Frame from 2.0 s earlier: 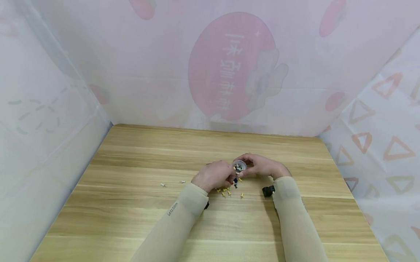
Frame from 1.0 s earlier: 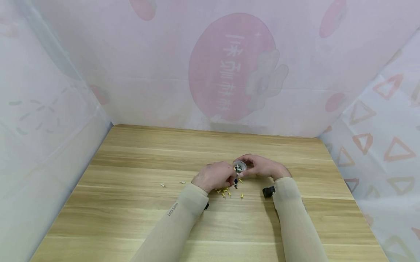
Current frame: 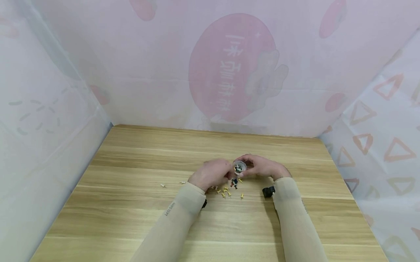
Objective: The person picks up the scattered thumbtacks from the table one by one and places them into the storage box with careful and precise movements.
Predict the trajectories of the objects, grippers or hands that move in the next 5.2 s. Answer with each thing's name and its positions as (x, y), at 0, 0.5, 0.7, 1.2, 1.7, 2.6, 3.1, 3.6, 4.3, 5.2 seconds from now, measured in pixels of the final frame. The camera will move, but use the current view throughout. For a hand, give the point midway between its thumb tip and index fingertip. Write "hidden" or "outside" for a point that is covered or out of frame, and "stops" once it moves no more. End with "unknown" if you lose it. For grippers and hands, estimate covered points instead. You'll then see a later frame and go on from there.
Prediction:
left hand: (223, 179) (233, 171) (233, 171) (229, 177) (228, 186) (224, 178) (229, 170) (230, 168) (222, 177) (222, 176)

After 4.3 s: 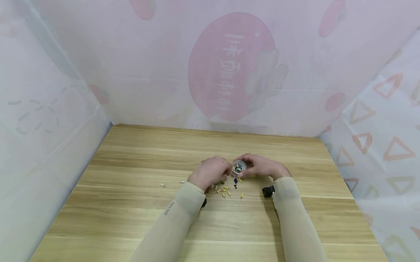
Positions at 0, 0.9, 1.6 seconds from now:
left hand: (221, 177) (221, 176) (229, 166)

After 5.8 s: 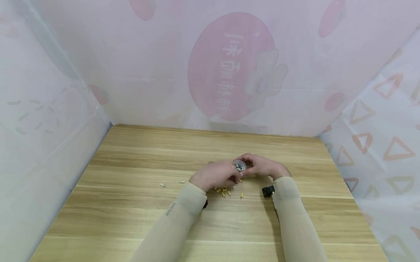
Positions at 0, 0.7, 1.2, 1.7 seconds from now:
left hand: (230, 185) (230, 167) (229, 166) (231, 180)

